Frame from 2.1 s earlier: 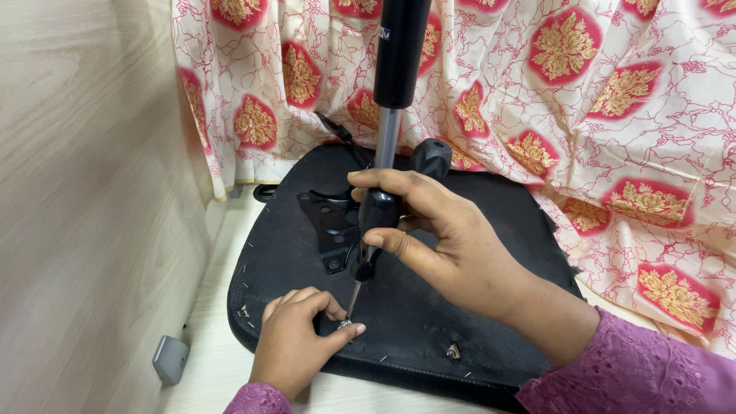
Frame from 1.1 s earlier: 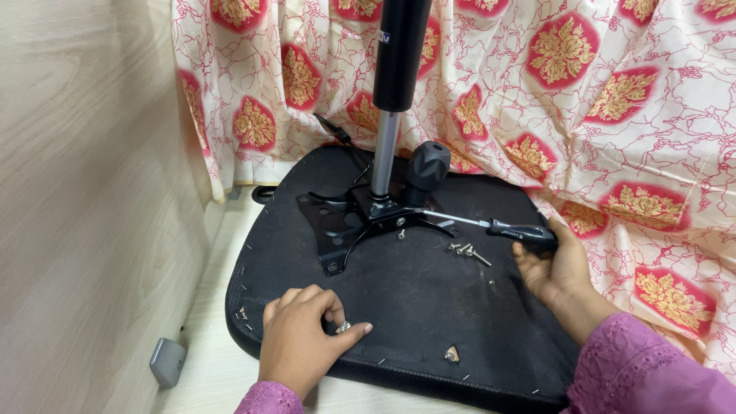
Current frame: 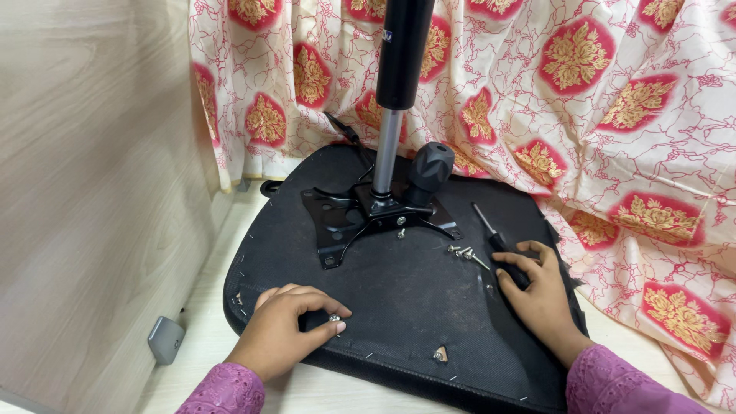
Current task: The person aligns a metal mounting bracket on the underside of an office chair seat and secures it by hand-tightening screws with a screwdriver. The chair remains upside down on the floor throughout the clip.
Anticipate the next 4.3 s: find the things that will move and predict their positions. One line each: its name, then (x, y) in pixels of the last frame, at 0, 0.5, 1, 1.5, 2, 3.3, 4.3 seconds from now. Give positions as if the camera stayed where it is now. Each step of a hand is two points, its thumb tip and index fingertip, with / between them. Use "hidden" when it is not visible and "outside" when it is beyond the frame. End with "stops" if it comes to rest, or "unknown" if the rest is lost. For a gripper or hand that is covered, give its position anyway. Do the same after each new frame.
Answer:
black-handled screwdriver: (499, 244) (490, 243) (477, 236) (477, 236) (489, 233) (489, 229) (493, 222)
silver screw: (335, 320) (326, 313) (369, 286) hidden hidden hidden hidden
bunch of silver screws: (463, 253) (463, 253) (463, 253) (463, 253) (463, 253) (447, 238) (477, 235)
left hand: (345, 329)/(347, 318) (356, 321)/(323, 322) (377, 294)/(380, 285) (438, 301)/(437, 263) (457, 276)/(418, 222) (477, 276)/(448, 228) (510, 283)/(489, 225)
right hand: (501, 276)/(499, 258) (496, 275)/(488, 262) (484, 277)/(476, 259) (467, 286)/(461, 250) (491, 271)/(489, 243) (493, 257)/(490, 242) (504, 263)/(501, 225)

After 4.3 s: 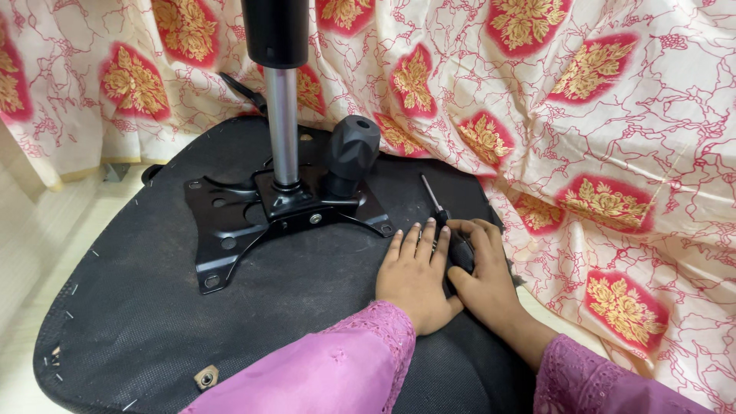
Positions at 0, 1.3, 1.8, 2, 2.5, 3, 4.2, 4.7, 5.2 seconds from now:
black-handled screwdriver: (446, 227) (471, 218) stops
black metal mounting bracket with gas cylinder and knob: (289, 200) (289, 200) (289, 200) (289, 200) (289, 200) (289, 200) (287, 210) (294, 213) (302, 221)
bunch of silver screws: (428, 241) hidden hidden hidden (430, 239) hidden hidden (442, 258) (442, 258)
left hand: (464, 296)/(442, 226) (435, 308)/(406, 226) (325, 251)/(282, 189) (317, 252)/(262, 199) (312, 249)/(263, 199) (309, 252)/(264, 199) (312, 252)/(264, 201) (323, 250)/(269, 205) (317, 247)/(286, 209)
right hand: (458, 271)/(455, 226) (427, 271)/(422, 227) (424, 250)/(412, 229) (426, 243)/(415, 222) (427, 244)/(423, 227) (429, 243)/(420, 232) (375, 214)/(400, 161) (361, 179)/(384, 129) (378, 185)/(401, 145)

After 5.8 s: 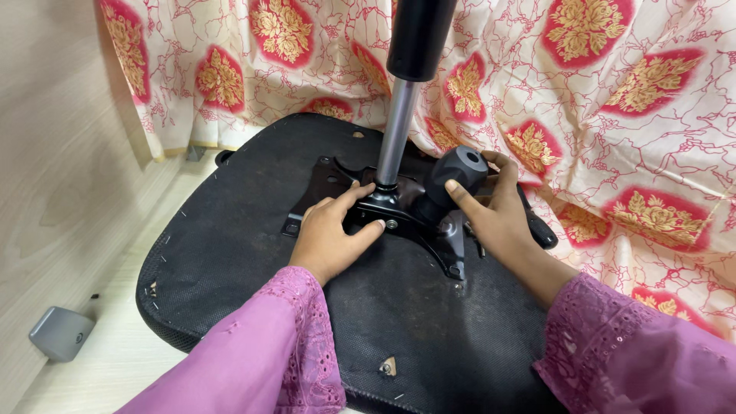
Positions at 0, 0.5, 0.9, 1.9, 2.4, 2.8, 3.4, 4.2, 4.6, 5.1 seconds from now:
left hand: (380, 226)/(372, 183) (334, 227)/(299, 189) (314, 227)/(295, 229) (311, 226)/(303, 226) (316, 230)/(305, 229) (317, 224)/(307, 224) (313, 219)/(307, 219) (321, 225)/(321, 211) (324, 226)/(317, 213) (324, 227)/(313, 209)
right hand: (454, 188)/(486, 158) (445, 213)/(461, 180) (450, 215)/(469, 186) (438, 221)/(449, 202) (440, 219)/(454, 199) (445, 218)/(462, 200) (443, 230)/(466, 194) (436, 231)/(479, 215) (443, 248)/(445, 230) (433, 257)/(444, 233)

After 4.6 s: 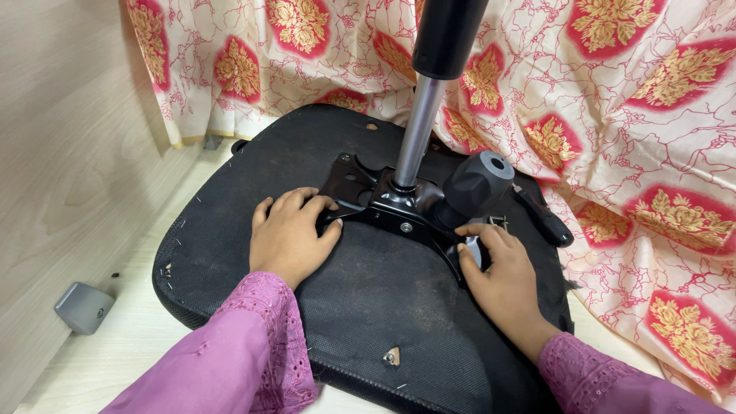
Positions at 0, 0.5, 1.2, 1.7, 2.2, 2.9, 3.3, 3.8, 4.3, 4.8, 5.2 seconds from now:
left hand: (338, 222)/(330, 208) (338, 223)/(327, 204) (341, 221)/(328, 208) (337, 229)/(325, 216) (314, 236)/(303, 204) (310, 231)/(300, 206) (320, 226)/(305, 204) (322, 228)/(302, 208) (321, 225)/(302, 211) (319, 223)/(311, 218) (316, 224)/(308, 220)
right hand: (459, 247)/(461, 229) (448, 256)/(460, 232) (444, 259)/(461, 231) (448, 259)/(461, 232) (450, 265)/(464, 234) (450, 272)/(457, 239) (455, 281)/(453, 253) (458, 281)/(464, 252) (461, 286)/(471, 276) stops

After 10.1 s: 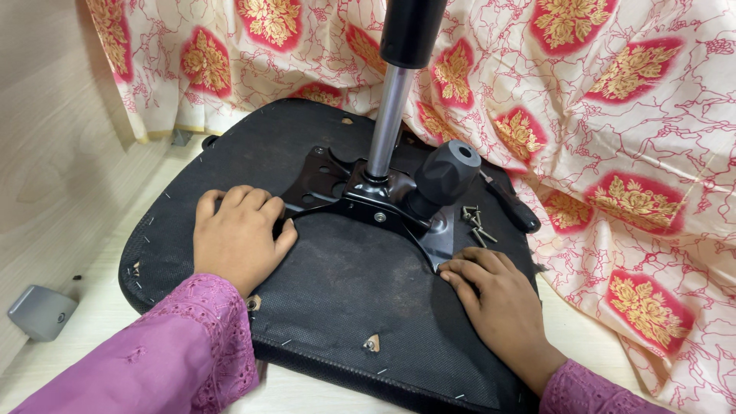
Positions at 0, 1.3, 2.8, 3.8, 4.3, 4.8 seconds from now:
silver screw: hidden hidden hidden (482, 231) (460, 249) (459, 259)
left hand: (287, 218)/(274, 213) (289, 223)/(276, 213) (327, 236)/(307, 196) (455, 283)/(456, 272) (454, 283)/(451, 278) (452, 281)/(444, 270)
right hand: (447, 278)/(446, 269) (447, 283)/(448, 272) (478, 235)/(472, 215) (488, 241)/(492, 231) (463, 260)/(460, 244) (460, 271)/(456, 256)

